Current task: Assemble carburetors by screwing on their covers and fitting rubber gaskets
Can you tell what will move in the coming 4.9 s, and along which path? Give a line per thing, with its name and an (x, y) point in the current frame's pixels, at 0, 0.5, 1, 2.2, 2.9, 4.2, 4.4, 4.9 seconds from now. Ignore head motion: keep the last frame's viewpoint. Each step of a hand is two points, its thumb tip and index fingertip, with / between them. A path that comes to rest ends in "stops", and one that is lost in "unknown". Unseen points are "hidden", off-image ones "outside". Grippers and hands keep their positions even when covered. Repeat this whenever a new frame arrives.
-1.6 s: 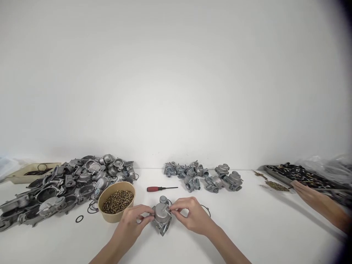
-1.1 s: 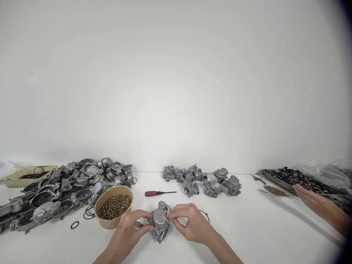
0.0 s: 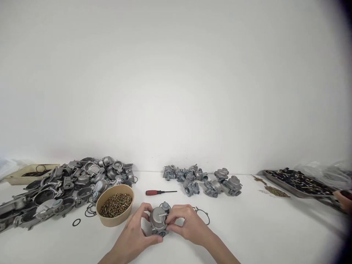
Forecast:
gray metal carburetor: (159, 219) (160, 220) (160, 221) (155, 226) stops
red-handled screwdriver: (157, 192) (157, 192) (157, 192) (170, 194) (162, 197) (160, 204) stops
left hand: (159, 236)/(153, 213) (159, 231)/(156, 212) (157, 233)/(154, 207) (152, 242)/(154, 215) (152, 242)/(153, 213) stops
right hand: (167, 228)/(166, 227) (169, 228)/(165, 230) (169, 228)/(162, 228) (174, 189)/(167, 173) (166, 193)/(156, 177) (163, 192)/(157, 187) (162, 195)/(160, 186) (162, 195)/(161, 188)

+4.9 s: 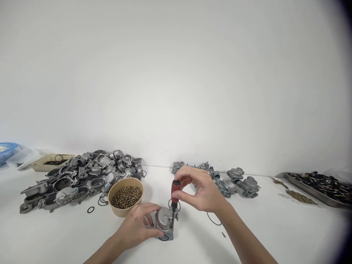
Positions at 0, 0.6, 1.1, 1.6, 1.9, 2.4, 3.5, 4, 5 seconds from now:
left hand: (164, 235)/(165, 212) (164, 235)/(165, 212) (166, 237)/(166, 217) (165, 234)/(162, 211) (165, 235)/(162, 212) (166, 235)/(162, 212) (165, 236)/(163, 220) (166, 234)/(164, 217) (163, 240)/(154, 229)
right hand: (175, 192)/(175, 185) (175, 193)/(173, 186) (176, 194)/(170, 189) (175, 193)/(181, 188) (176, 196)/(173, 196) (179, 197)/(172, 193) (171, 201)/(175, 197) (177, 200)/(176, 197) (177, 190)/(166, 187)

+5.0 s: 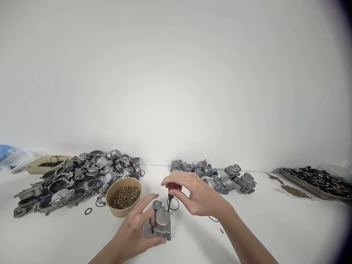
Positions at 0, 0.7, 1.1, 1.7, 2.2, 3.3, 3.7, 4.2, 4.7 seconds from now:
red-handled screwdriver: (171, 195) (163, 203) (162, 204) (159, 203) (160, 204) stops
left hand: (161, 240)/(152, 229) (158, 236)/(152, 230) (158, 236)/(152, 230) (157, 240)/(154, 230) (156, 239)/(154, 229) (155, 237)/(153, 230) (156, 235)/(152, 229) stops
right hand: (174, 189)/(163, 187) (166, 198)/(156, 197) (165, 199)/(151, 184) (163, 199)/(151, 179) (162, 201)/(152, 184) (169, 190)/(162, 187) (161, 197)/(160, 188) (163, 194)/(158, 183) (169, 191)/(155, 182)

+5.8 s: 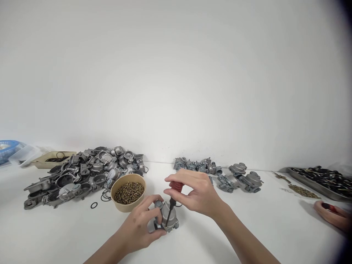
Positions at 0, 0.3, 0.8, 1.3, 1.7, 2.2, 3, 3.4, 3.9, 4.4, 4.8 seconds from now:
gray metal carburetor: (167, 217) (166, 217) (153, 210) (156, 215) (156, 215) (156, 215) (156, 217) (156, 217) (157, 218) (156, 216) (155, 214)
red-handled screwdriver: (173, 199) (175, 198) (187, 199) (193, 208) (191, 208) (190, 208) (191, 211) (190, 210) (191, 210) (190, 211) (191, 215)
left hand: (162, 229)/(158, 225) (168, 237)/(162, 201) (154, 227)/(156, 191) (156, 232)/(160, 194) (156, 230)/(160, 196) (157, 231)/(161, 197) (161, 232)/(161, 194) (162, 235)/(160, 194) (162, 237)/(162, 196) (162, 234)/(160, 195) unknown
right hand: (169, 189)/(166, 183) (178, 195)/(171, 192) (189, 198)/(192, 197) (197, 207)/(197, 207) (196, 208)/(196, 208) (196, 209)/(194, 206) (195, 205)/(193, 207) (194, 209)/(194, 207) (193, 210)/(193, 207) (193, 214)/(192, 208) (192, 209)/(195, 217)

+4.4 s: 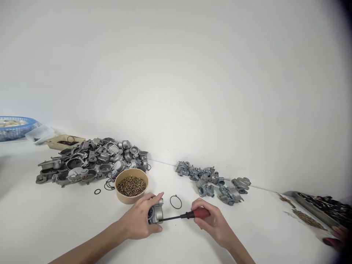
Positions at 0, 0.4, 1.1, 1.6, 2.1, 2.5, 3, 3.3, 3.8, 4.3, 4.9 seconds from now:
gray metal carburetor: (156, 213) (155, 211) (155, 208) (153, 203) (203, 208) (271, 205) (253, 196) stops
red-handled screwdriver: (191, 214) (191, 219) (186, 194) stops
right hand: (194, 218)/(193, 212) (194, 213)/(194, 221) (189, 197)/(187, 196) (147, 225)/(146, 188) (199, 213)/(201, 192) (260, 196)/(268, 194) (246, 189)/(253, 189) (245, 190)/(255, 188) (263, 181)/(272, 182) (178, 204)/(176, 207) (180, 196)/(179, 201)

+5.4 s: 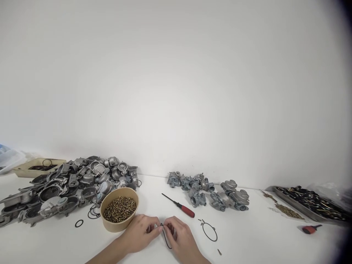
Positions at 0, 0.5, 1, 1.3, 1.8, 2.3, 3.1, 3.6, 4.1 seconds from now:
black rubber ring gasket: (167, 236) (164, 224) (165, 225) (166, 223) (168, 228) (165, 228) (162, 225) (161, 223) (161, 219)
left hand: (161, 227)/(159, 232) (157, 219)/(156, 223) (160, 223)/(158, 227) (163, 227)/(159, 231) (164, 230)/(161, 233) (162, 221)/(159, 229) (159, 220)/(161, 225) (161, 222)/(162, 229) (157, 211)/(158, 217)
right hand: (166, 226)/(166, 231) (168, 223)/(168, 227) (168, 220)/(172, 221) (171, 216)/(174, 221) (169, 219)/(172, 224) (165, 224)/(166, 230) (165, 223)/(164, 232) (164, 224)/(163, 231) (166, 222)/(165, 229)

